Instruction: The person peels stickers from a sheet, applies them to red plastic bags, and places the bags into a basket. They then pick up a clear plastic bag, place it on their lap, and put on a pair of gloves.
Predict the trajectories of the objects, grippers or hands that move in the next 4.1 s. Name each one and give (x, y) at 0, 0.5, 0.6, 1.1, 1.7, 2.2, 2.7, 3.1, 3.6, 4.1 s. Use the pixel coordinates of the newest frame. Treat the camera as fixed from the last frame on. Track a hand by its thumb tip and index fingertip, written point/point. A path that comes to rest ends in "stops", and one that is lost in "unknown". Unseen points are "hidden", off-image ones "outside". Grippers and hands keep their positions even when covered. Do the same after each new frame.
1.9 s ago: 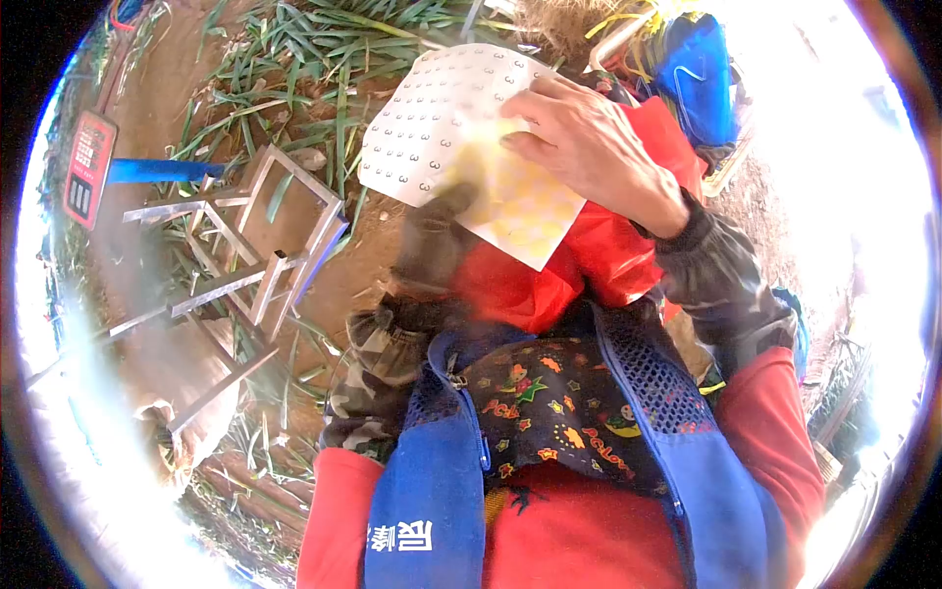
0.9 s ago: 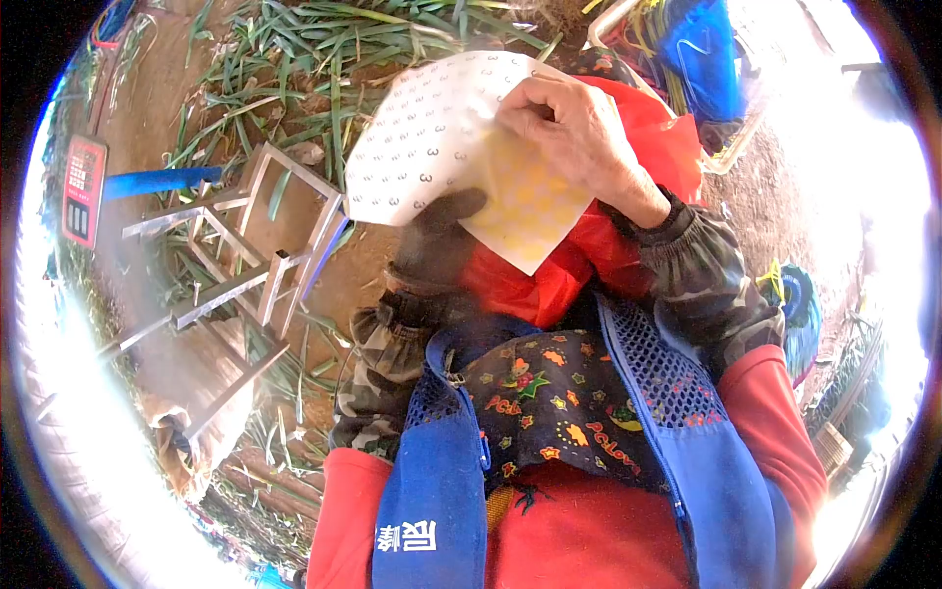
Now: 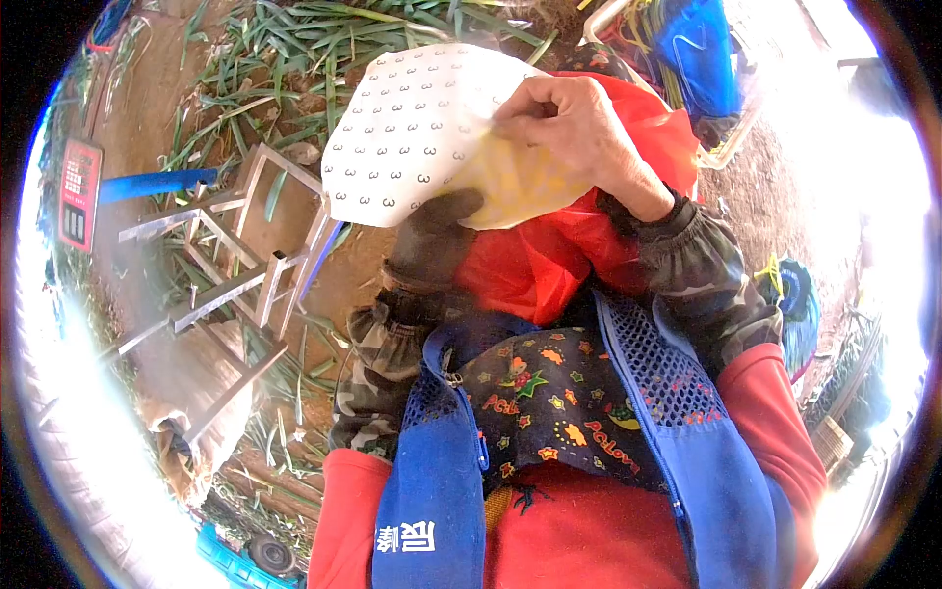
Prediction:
white and yellow sticker sheet: (453, 138) (455, 124) (457, 125) (471, 141) (585, 1) (409, 39) (417, 94) (428, 107) (419, 110) (446, 100)
left hand: (479, 199)/(480, 173) (492, 200)/(485, 183) (488, 200)/(482, 185) (411, 169)/(459, 136) (395, 163)/(440, 133) (415, 161)/(468, 119) (429, 172)/(470, 142) (456, 172)/(465, 150) (440, 157)/(452, 142) (431, 159)/(441, 136)
right hand: (506, 131)/(503, 119) (511, 110)/(507, 110) (513, 117)/(511, 109) (534, 203)/(531, 136) (641, 2)/outside (495, 107)/(468, 106) (488, 126)/(471, 131) (545, 108)/(561, 120) (489, 143)/(503, 130) (511, 132)/(513, 130)

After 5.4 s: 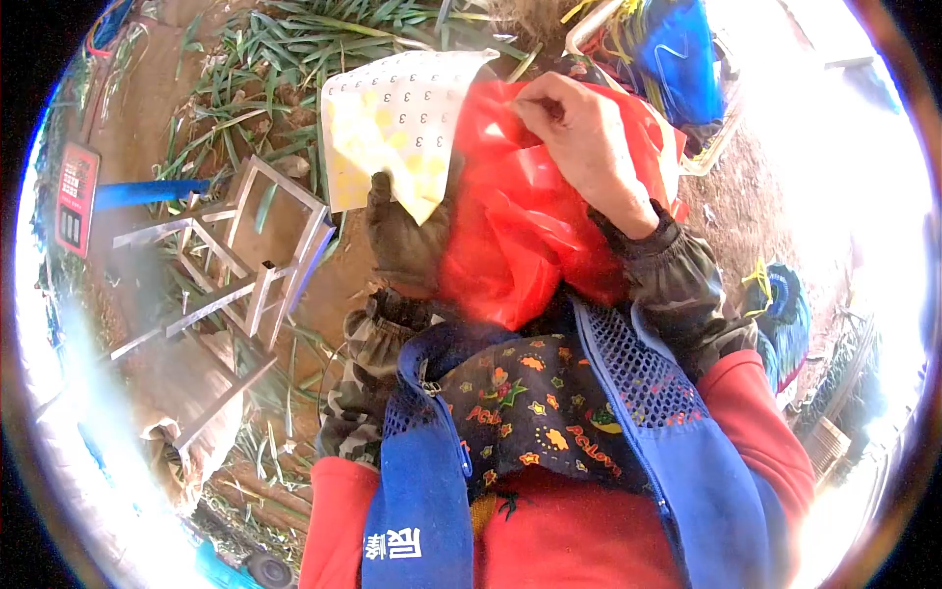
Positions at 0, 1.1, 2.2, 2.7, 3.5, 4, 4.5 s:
white and yellow sticker sheet: (395, 125) (377, 135) (386, 127) (405, 122) (396, 122) (403, 116) (411, 117)
red plastic bag: (542, 194) (542, 194) (606, 154) (672, 253) hidden hidden hidden
left hand: (381, 172)/(397, 138) (385, 181)/(395, 153) (359, 164)/(388, 140) (379, 171)/(402, 149) (406, 167)/(422, 142) (401, 177)/(429, 147) (412, 186)/(443, 153)
right hand: (522, 107)/(525, 102) (476, 185)/(480, 173) (737, 136)/(740, 113) (703, 238)/(715, 227) (472, 144)/(473, 119) (459, 144)/(466, 128) (475, 136)/(468, 127)

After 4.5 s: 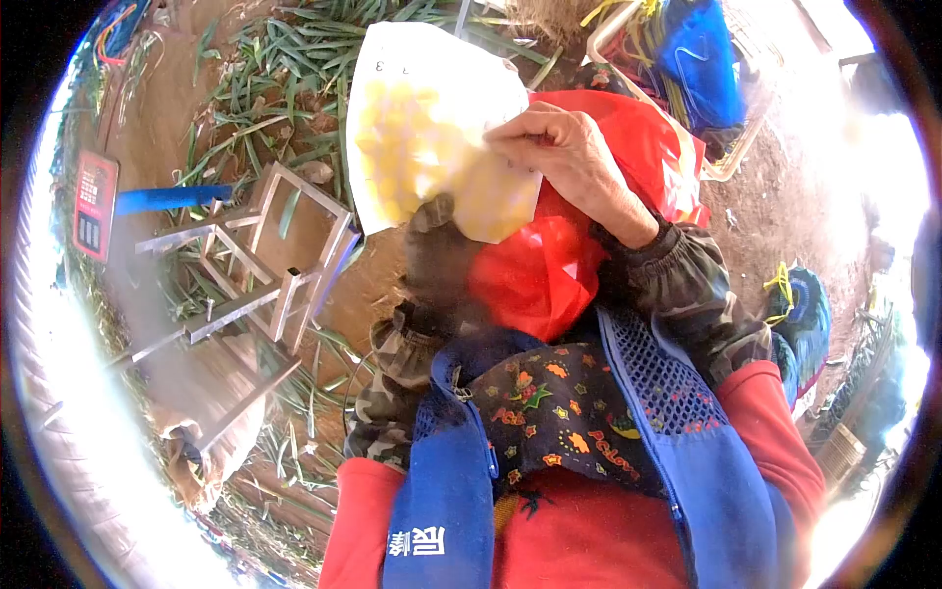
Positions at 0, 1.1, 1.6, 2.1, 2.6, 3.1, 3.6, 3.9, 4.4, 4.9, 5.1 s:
white and yellow sticker sheet: (439, 130) (452, 124) (448, 126) (456, 129) (434, 133) (397, 140) (376, 139) (397, 137) (387, 139) (403, 144) (423, 140)
red plastic bag: (633, 150) (633, 150) (633, 150) (633, 150) (633, 150) (633, 150) (587, 165) (585, 168) (688, 215) stops
red plastic bag: (536, 274) (536, 274) (536, 274) (536, 274) (536, 274) (536, 274) (536, 274) (536, 274) (526, 220) (529, 240) (543, 268)
left hand: (441, 199)/(471, 164) (440, 197)/(480, 162) (439, 190)/(479, 155) (433, 187)/(469, 155) (404, 186)/(436, 154) (362, 188)/(388, 152) (357, 183)/(377, 149) (390, 185)/(405, 145) (385, 183)/(405, 151) (383, 193)/(422, 143) (409, 184)/(438, 148)
right hand: (504, 149)/(496, 139) (510, 157)/(515, 147) (510, 161)/(516, 148) (523, 147)/(520, 140) (568, 106)/(575, 103) (507, 161)/(507, 146) (598, 136)/(603, 103) (657, 149)/(665, 144) (568, 254)/(581, 236) (503, 285)/(509, 260) (531, 241)/(525, 228)

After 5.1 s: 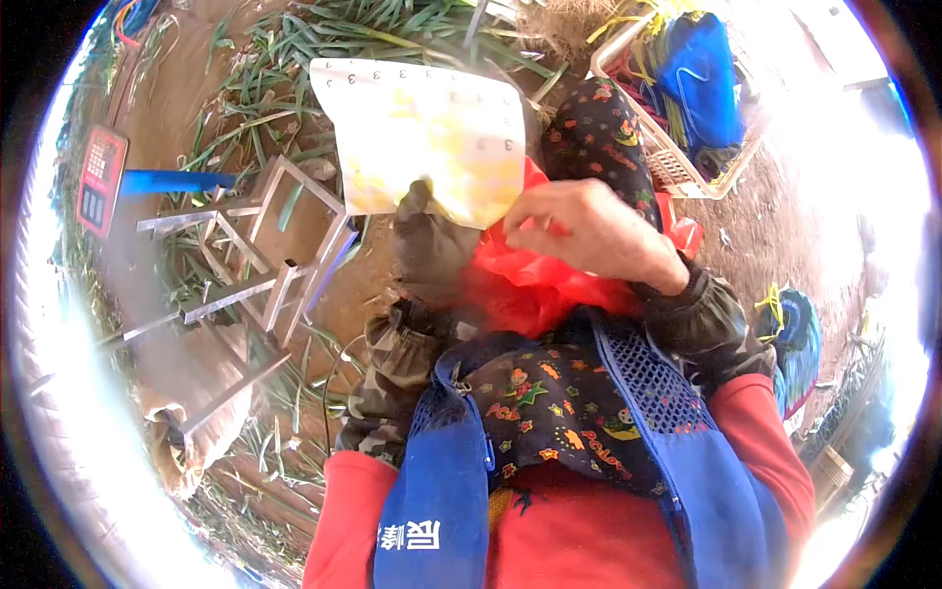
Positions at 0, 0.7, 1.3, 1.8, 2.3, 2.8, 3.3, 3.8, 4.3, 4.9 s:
white and yellow sticker sheet: (427, 140) (413, 140) (415, 140) (415, 140) (416, 135) (399, 166) (382, 162) (353, 162) (351, 169) (320, 176)
red plastic bag: (533, 272) (533, 272) (533, 272) (533, 272) (533, 272) (522, 234) (506, 235) (496, 235) (490, 232) (489, 234)
left hand: (410, 180)/(440, 148) (450, 175)/(468, 145) (480, 176)/(468, 144) (477, 178)/(477, 152) (482, 179)/(481, 149) (407, 178)/(423, 151) (378, 185)/(398, 156) (370, 172)/(408, 143) (363, 176)/(392, 151) (335, 183)/(350, 166)
right hand: (522, 241)/(518, 229) (497, 178)/(500, 157) (500, 158)/(502, 143) (495, 157)/(502, 144) (499, 151)/(500, 144) (520, 133)/(527, 127) (509, 158)/(516, 151) (511, 154)/(518, 145) (508, 187)/(509, 160) (493, 196)/(497, 151)

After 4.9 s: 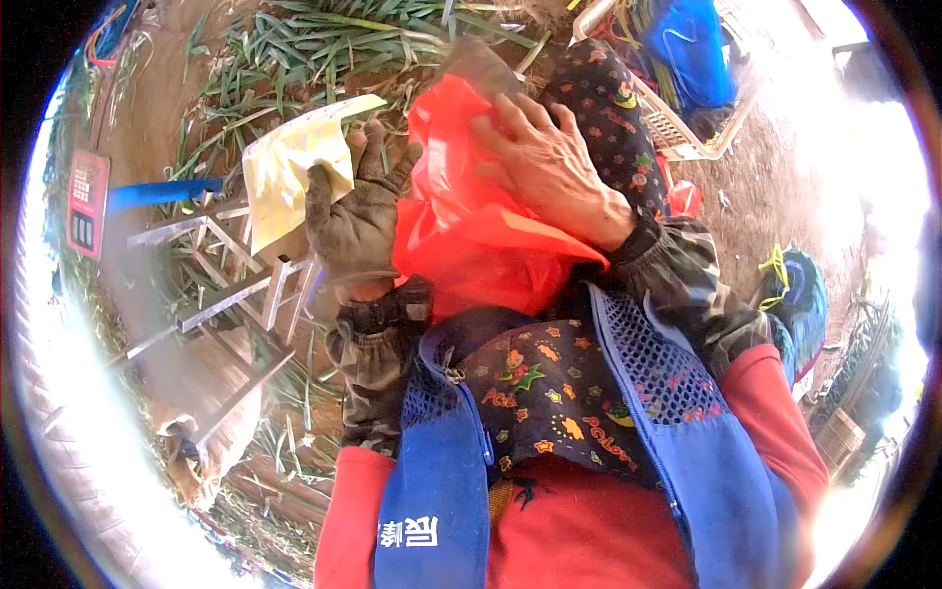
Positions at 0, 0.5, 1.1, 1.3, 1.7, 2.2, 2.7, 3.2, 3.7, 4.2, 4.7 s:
white and yellow sticker sheet: (299, 165) (311, 159) (324, 152) (311, 160) (323, 156) (300, 164) (361, 93) (557, 26) (644, 27) outside outside
red plastic bag: (478, 206) (511, 201) (620, 125) (683, 175) (690, 244) (690, 244) (690, 244) hidden hidden hidden hidden
red plastic bag: hidden hidden (494, 243) (494, 243) (494, 243) (546, 195) (680, 176) (663, 219) stops
clear plastic bag: hidden hidden hidden hidden hidden hidden hidden hidden (784, 98) (784, 98) (807, 71)
left hand: (315, 170)/(328, 151) (316, 176)/(354, 147) (312, 172)/(347, 142) (311, 172)/(341, 142) (323, 164)/(342, 150) (309, 176)/(335, 150) (393, 113)/(425, 94) (563, 131)/(576, 117) (615, 117)/(616, 103) outside outside
right hand: (481, 167)/(480, 120) (556, 301)/(545, 260) (742, 185)/(736, 178) (727, 229)/(727, 222) (681, 180)/(682, 135) (716, 91)/(704, 79) (746, 225)/(744, 221) (721, 169)/(693, 149) (781, 112)/(743, 79) (779, 138)/(775, 156) (824, 92)/(822, 88)

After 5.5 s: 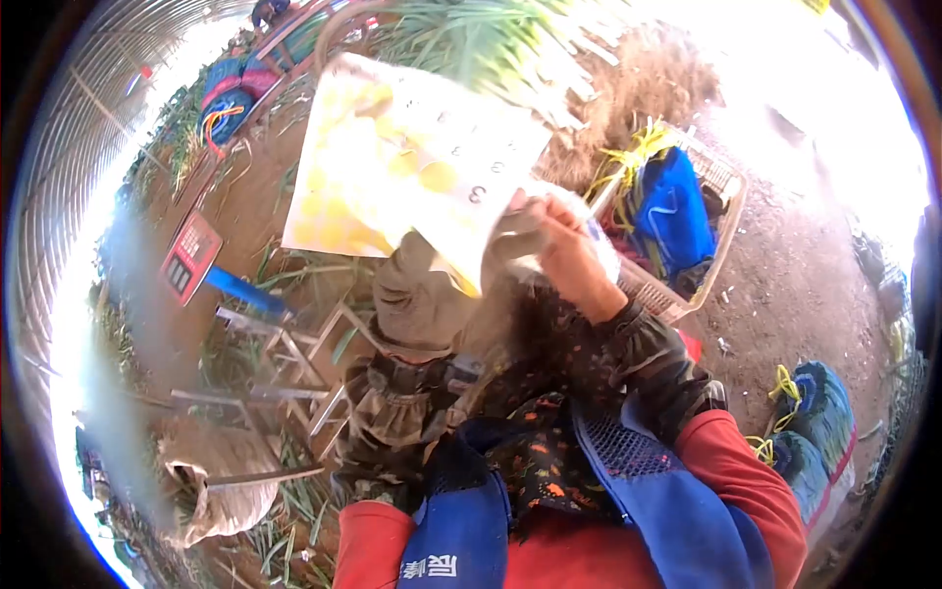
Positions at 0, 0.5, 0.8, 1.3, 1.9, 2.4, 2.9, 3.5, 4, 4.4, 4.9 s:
white and yellow sticker sheet: (405, 165) (482, 240) (489, 284) (506, 279) (503, 249) (526, 237) (575, 237) (684, 227) (669, 246) (631, 255) (605, 286)
clear plastic bag: (552, 228) (553, 311) (569, 328) (569, 328) (569, 328) (569, 328) (569, 328) (523, 307) (519, 312) (507, 315) (492, 312)
left hand: (388, 227)/(478, 179) (507, 289)/(520, 283) (513, 319)/(524, 311) (516, 353)/(520, 324) (462, 278)/(469, 259) (489, 276)/(492, 255) (470, 265)/(470, 244) (552, 307)/(541, 285) (548, 319)/(521, 325) (513, 323)/(497, 311) (515, 320)/(503, 302)
right hand: (540, 213)/(528, 210) (578, 305)/(567, 303) (618, 302)/(625, 292) (575, 276)/(561, 266) (617, 251)/(596, 239) (596, 280)/(566, 260) (642, 252)/(635, 241) (753, 250)/(749, 238) (739, 266)/(733, 248) (713, 288)/(709, 262) (656, 303)/(659, 273)

